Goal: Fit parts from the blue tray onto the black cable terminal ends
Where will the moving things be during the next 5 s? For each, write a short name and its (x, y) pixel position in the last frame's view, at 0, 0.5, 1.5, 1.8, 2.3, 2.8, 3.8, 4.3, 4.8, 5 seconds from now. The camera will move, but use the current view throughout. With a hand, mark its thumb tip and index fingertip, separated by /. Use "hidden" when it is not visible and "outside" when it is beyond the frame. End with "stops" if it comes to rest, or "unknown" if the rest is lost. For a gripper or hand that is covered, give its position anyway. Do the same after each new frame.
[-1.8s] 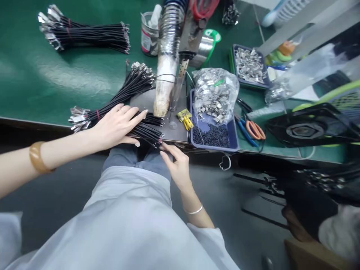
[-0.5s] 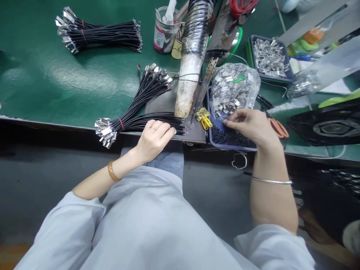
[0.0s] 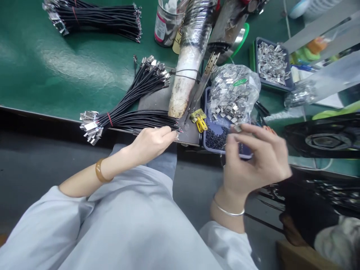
thin solder wire: (224, 156) (195, 154) (191, 147) (218, 137) (222, 141) (222, 138) (190, 136) (189, 134) (188, 132) (191, 133)
silver metal connector: (237, 129) (193, 137) (195, 133) (185, 135) (186, 129) (188, 124) (187, 129) stops
single black cable: (160, 134) (163, 137) (162, 138) (165, 137) (164, 133) (166, 129) (167, 134) stops
left hand: (174, 136)/(171, 140) (178, 139)/(176, 141) (179, 140)/(177, 141) (177, 141)/(177, 145) (180, 132)/(180, 138) (180, 127)/(183, 134) stops
right hand: (231, 135)/(228, 137) (195, 141)/(193, 142) (197, 141)/(195, 139) (187, 142)/(185, 141) (186, 140)/(187, 144) (186, 135)/(185, 143) (188, 136)/(189, 140) (189, 134)/(189, 140) (187, 133)/(186, 136) (189, 136)/(188, 143)

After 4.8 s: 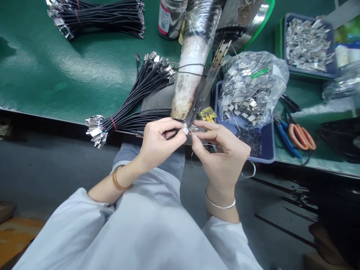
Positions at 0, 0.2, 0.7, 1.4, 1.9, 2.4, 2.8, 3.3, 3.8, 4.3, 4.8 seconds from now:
thin solder wire: (193, 134) (196, 135) (193, 137) (236, 142) (237, 140) (237, 142) (198, 146) (262, 156) (286, 107) (293, 107) (290, 107)
silver metal connector: (193, 127) (192, 129) (188, 135) (189, 130) (192, 129) (190, 133) (190, 140) (186, 158) (189, 146) hidden hidden
single black cable: (170, 133) (170, 134) (167, 138) (169, 135) (171, 134) (170, 137) (167, 142) (161, 147) (170, 150) hidden hidden
left hand: (185, 129)/(190, 135) (184, 132)/(189, 137) (183, 137)/(183, 137) (181, 131)/(183, 134) (184, 129)/(185, 133) (182, 133)/(185, 136) (179, 142)/(180, 149) (179, 155)/(172, 161) (178, 149)/(177, 156) (181, 143)/(177, 148) (180, 143)/(175, 147)
right hand: (193, 135)/(191, 139) (194, 139)/(193, 146) (190, 139)/(190, 144) (188, 135)/(189, 142) (190, 133)/(190, 140) (188, 138)/(189, 145) (191, 143)/(191, 140) (246, 154)/(239, 159) (216, 118)/(218, 119) (222, 120)/(224, 122) (219, 124)/(221, 126)

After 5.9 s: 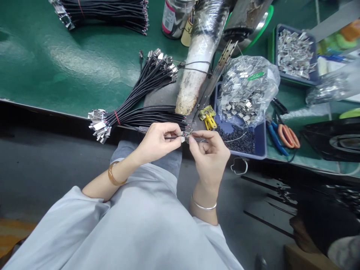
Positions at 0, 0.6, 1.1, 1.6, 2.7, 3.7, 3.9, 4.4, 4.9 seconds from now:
thin solder wire: (233, 140) (230, 139) (203, 136) (196, 130) (249, 146) (209, 148) (201, 146) (231, 137) (232, 135)
silver metal connector: (189, 133) (191, 137) (195, 133) (194, 125) (185, 149) hidden hidden hidden hidden
silver metal connector: hidden hidden hidden hidden hidden (212, 134) (199, 133) (195, 135) (194, 133)
single black cable: (170, 137) (169, 139) (173, 135) (175, 131) (166, 151) hidden hidden hidden hidden
left hand: (181, 139)/(177, 144) (185, 141)/(187, 145) (185, 132)/(189, 139) (186, 126)/(190, 131) (177, 148)/(179, 152) (182, 139)/(187, 140) (184, 138)/(186, 141) (185, 138)/(183, 140) (191, 138)/(187, 140)
right hand: (190, 138)/(190, 137) (195, 139)/(191, 136) (200, 137)/(202, 139) (196, 129)/(197, 135) (229, 144)/(237, 145) (217, 135)/(222, 140) (202, 139)/(204, 140) (198, 139)/(200, 142) (197, 139)/(197, 140)

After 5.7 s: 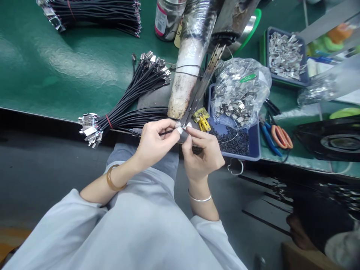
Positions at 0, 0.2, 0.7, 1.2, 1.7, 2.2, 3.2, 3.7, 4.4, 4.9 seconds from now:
thin solder wire: (226, 140) (226, 140) (225, 139) (225, 138) (228, 134) (190, 132) (190, 133) (189, 131) (188, 134) (189, 141)
silver metal connector: (188, 126) (189, 124) (188, 126) (189, 127) (187, 132) (187, 129) (187, 130) (187, 129) (186, 131) (186, 135)
right hand: (187, 135)/(185, 141) (186, 134)/(185, 141) (185, 136)/(184, 143) (186, 134)/(183, 143) (190, 132)/(190, 136) (188, 133)/(188, 138) (188, 135)/(187, 140) (187, 132)/(187, 139) (185, 134)/(186, 142) (184, 140)/(185, 147)

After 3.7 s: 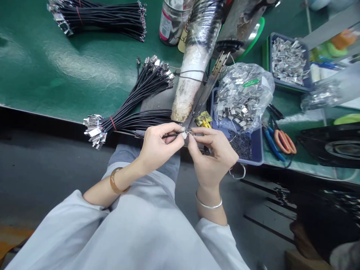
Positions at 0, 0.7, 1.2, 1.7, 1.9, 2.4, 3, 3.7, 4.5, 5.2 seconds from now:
thin solder wire: (192, 134) (191, 137) (192, 144) (201, 138) (228, 144) (227, 147) (277, 114) (226, 147) (223, 145) (195, 138)
silver metal connector: (190, 132) (189, 134) (189, 138) (184, 145) (185, 145) (186, 137) (191, 149) hidden hidden hidden
silver metal connector: hidden hidden hidden hidden hidden hidden hidden (188, 136) (188, 147) (190, 136)
single black cable: (169, 136) (169, 137) (167, 141) (163, 144) (164, 145) (166, 143) (169, 146) hidden hidden hidden
left hand: (183, 136)/(187, 137) (181, 137)/(184, 139) (184, 140)/(185, 143) (179, 147)/(179, 154) (181, 149)/(182, 152) (175, 145)/(184, 148) (180, 146)/(180, 153) (179, 145)/(176, 146) (184, 147)/(183, 151) (183, 137)/(184, 142)
right hand: (190, 135)/(190, 142) (188, 137)/(189, 145) (187, 143)/(188, 150) (189, 140)/(196, 146) (192, 140)/(199, 145) (183, 144)/(180, 150) (217, 126)/(220, 129) (189, 140)/(184, 146) (192, 143)/(189, 146) (194, 141)/(192, 146)

